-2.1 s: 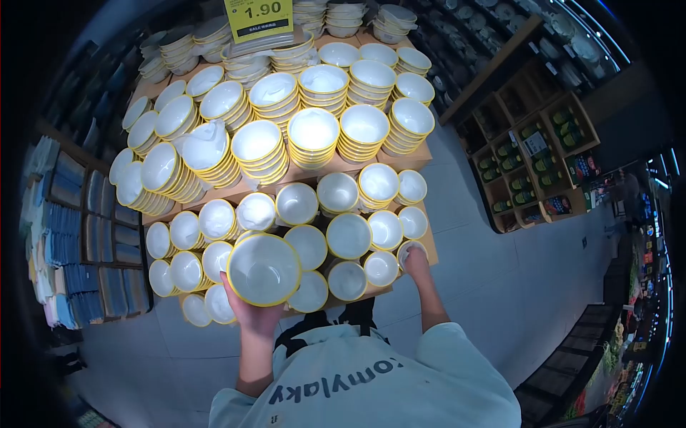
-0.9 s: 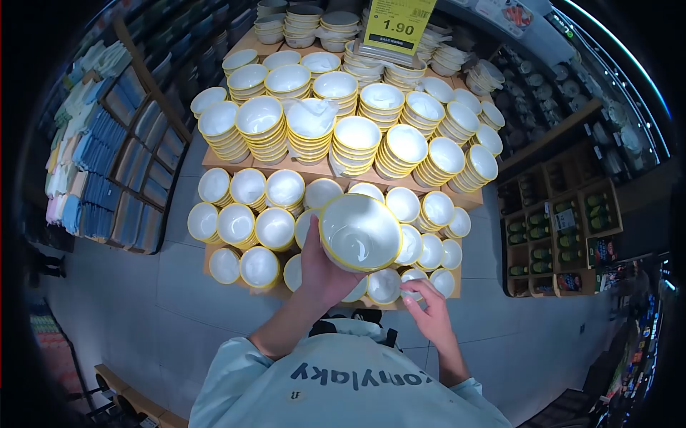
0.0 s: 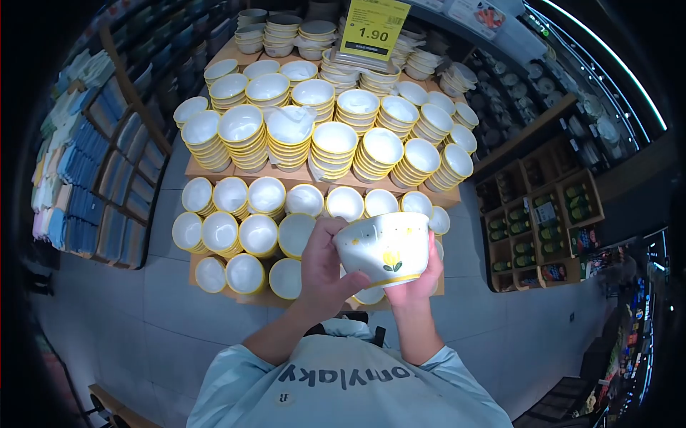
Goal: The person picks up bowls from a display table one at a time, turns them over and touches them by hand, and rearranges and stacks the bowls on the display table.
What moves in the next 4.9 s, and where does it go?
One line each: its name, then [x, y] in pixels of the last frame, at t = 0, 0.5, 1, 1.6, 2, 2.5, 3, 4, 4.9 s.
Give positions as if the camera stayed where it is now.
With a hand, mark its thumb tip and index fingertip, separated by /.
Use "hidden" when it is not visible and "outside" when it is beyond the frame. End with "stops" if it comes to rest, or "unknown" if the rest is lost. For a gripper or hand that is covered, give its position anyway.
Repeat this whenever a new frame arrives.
yellow-rimmed white bowl: [384, 249] [381, 236] [378, 265] [385, 259] [367, 246] [366, 250] [369, 263] [375, 265] [371, 279]
left hand: [369, 282]/[345, 230] [363, 257]/[360, 236] [376, 269]/[370, 260] [382, 285]/[373, 257] [371, 270]/[355, 257] [367, 273]/[352, 261] [370, 286]/[354, 269] [385, 292]/[354, 220] [370, 276]/[349, 263]
right hand: [434, 236]/[408, 219] [412, 226]/[386, 207] [411, 226]/[389, 236] [415, 233]/[398, 228] outside outside [405, 252]/[411, 239] [432, 239]/[412, 257] [401, 268]/[398, 275]

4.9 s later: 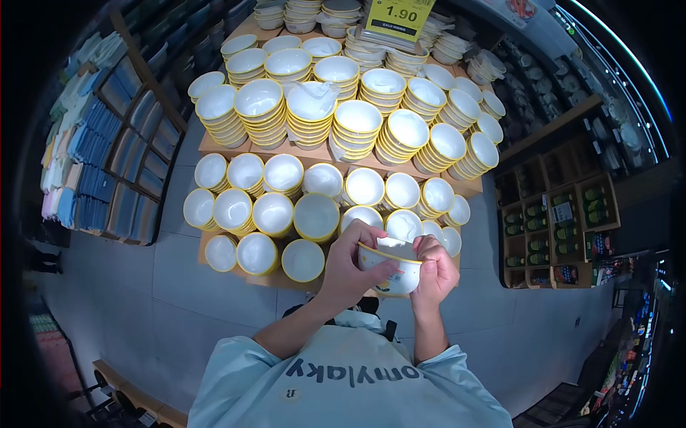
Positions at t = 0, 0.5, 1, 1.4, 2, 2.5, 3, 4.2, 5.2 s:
yellow-rimmed white bowl: [390, 267] [383, 251] [359, 264] [368, 223] [362, 224] [404, 230] stops
yellow-rimmed white bowl: [403, 226] [403, 226] [403, 226] [403, 226] [403, 226] [403, 226] [431, 237] [446, 251] [436, 259]
left hand: [392, 266]/[370, 250] [363, 254]/[362, 235] [344, 272]/[337, 243] [323, 257]/[318, 242] [328, 261]/[332, 252] [332, 262]/[336, 256] [358, 266]/[364, 262] [445, 285]/[443, 211] [442, 288]/[420, 213]
right hand: [426, 260]/[421, 266] [368, 279]/[381, 278] [344, 296]/[355, 241] [353, 248]/[370, 212] [351, 246]/[365, 216] [427, 230]/[445, 219] [413, 251]/[440, 227] [460, 272]/[443, 251] [449, 270]/[452, 277]

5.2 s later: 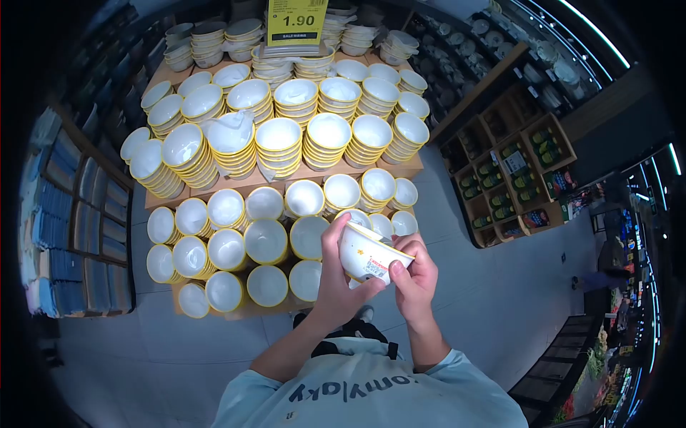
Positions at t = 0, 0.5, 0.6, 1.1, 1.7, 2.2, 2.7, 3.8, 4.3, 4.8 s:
yellow-rimmed white bowl: [372, 255] [509, 287] [521, 291] [536, 285] [513, 234] [468, 210] [475, 174] [435, 97] [430, 101] [430, 103]
left hand: [387, 281]/[345, 216] [514, 295]/[502, 256] [525, 298]/[515, 264] [533, 292]/[523, 273] [511, 242]/[496, 221] [470, 228]/[440, 208] [480, 186]/[450, 177] [474, 218]/[457, 213] [468, 223]/[453, 220] [464, 227]/[449, 224]
right hand: [389, 262]/[396, 266] [524, 294]/[517, 297] [533, 299]/[526, 298] [540, 299]/[539, 300] [508, 257]/[519, 227] [476, 241]/[466, 191] [481, 197]/[470, 169] [421, 111]/[432, 101] [416, 116]/[423, 104] [416, 117]/[420, 100]

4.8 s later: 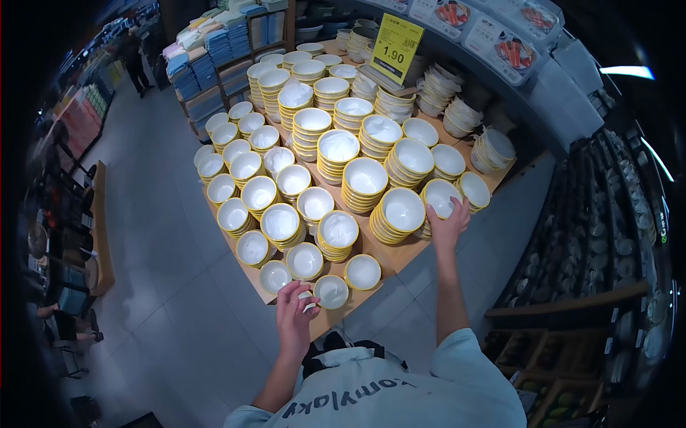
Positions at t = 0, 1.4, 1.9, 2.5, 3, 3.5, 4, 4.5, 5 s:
yellow-rimmed white bowl: [338, 229] [328, 231] [314, 262] [328, 268] [333, 271] [323, 273] [329, 273] [331, 271] [332, 296]
left hand: [293, 296]/[298, 284] [289, 295]/[276, 277] [320, 286]/[278, 237] [350, 290]/[295, 238] [352, 294]/[295, 239] [319, 272]/[295, 243] [310, 269]/[302, 246] [311, 281]/[311, 262] [326, 312]/[318, 279]
right hand: [425, 210]/[448, 202] [335, 243]/[334, 239] [334, 267]/[330, 260] [334, 281]/[342, 263] [341, 269]/[352, 272] [339, 272]/[347, 276] [346, 263]/[354, 272] [325, 301]/[333, 297] [330, 328]/[330, 278]

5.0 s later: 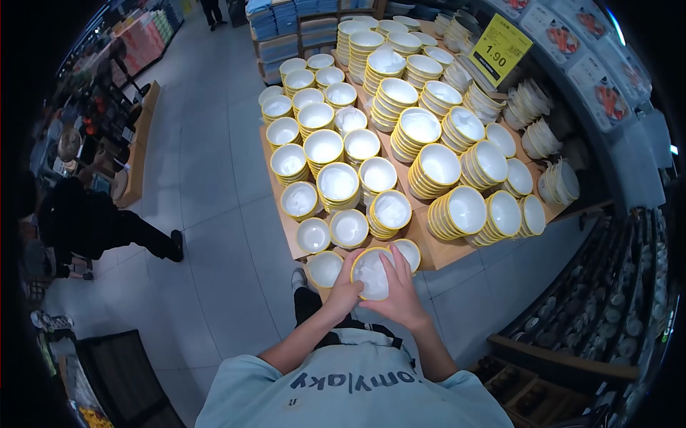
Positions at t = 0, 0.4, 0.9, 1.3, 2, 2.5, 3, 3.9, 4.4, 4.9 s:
yellow-rimmed white bowl: [374, 274] [348, 276] [306, 268] [300, 265] [309, 265] [310, 265] [316, 264] [330, 272] stops
yellow-rimmed white bowl: [391, 210] [391, 210] [391, 210] [391, 210] [391, 210] [391, 210] [391, 210] [391, 209] [363, 218] [376, 211]
left hand: [363, 288]/[364, 252] [344, 289]/[344, 260] [296, 279]/[297, 276] [296, 283]/[297, 281] [306, 274]/[306, 267] [311, 274]/[309, 266] [314, 274]/[309, 263] [310, 275]/[306, 267] [333, 248]/[326, 230] [348, 232]/[350, 224]
right hand: [362, 306]/[381, 255] [346, 302]/[356, 258] [319, 292]/[322, 256] [314, 287]/[315, 255] [318, 287]/[320, 257] [318, 287]/[322, 256] [320, 287]/[323, 258] [385, 228]/[386, 225] [376, 232]/[376, 229] [397, 220]/[390, 220]

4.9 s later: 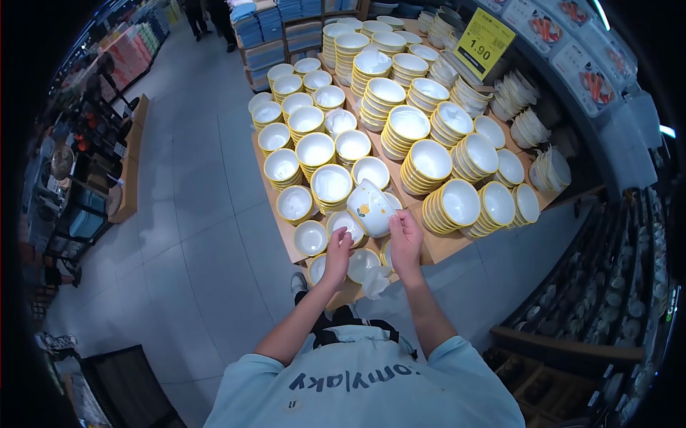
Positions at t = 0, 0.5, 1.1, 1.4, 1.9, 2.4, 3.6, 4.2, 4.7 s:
yellow-rimmed white bowl: [371, 209] [357, 225] [328, 233] [325, 236] [325, 251] [308, 251] [313, 252] [361, 252] [371, 248]
white packing paper sheet: [375, 281] [375, 281] [356, 303] [375, 297] [376, 203] [381, 200] [374, 203] stops
left hand: [345, 232]/[346, 225] [324, 216]/[355, 211] [299, 220]/[332, 213] [292, 225]/[325, 217] [288, 239]/[322, 227] [271, 245]/[303, 232] [273, 243]/[306, 227] [325, 254]/[335, 201] [375, 284]/[341, 249]
right hand: [392, 216]/[385, 217] [358, 247]/[360, 242] [351, 297]/[353, 294] [372, 302]/[372, 289] [375, 218]/[379, 205] [388, 208]/[394, 199] [360, 215]/[365, 198] [407, 249]/[396, 253] [424, 218]/[394, 217]

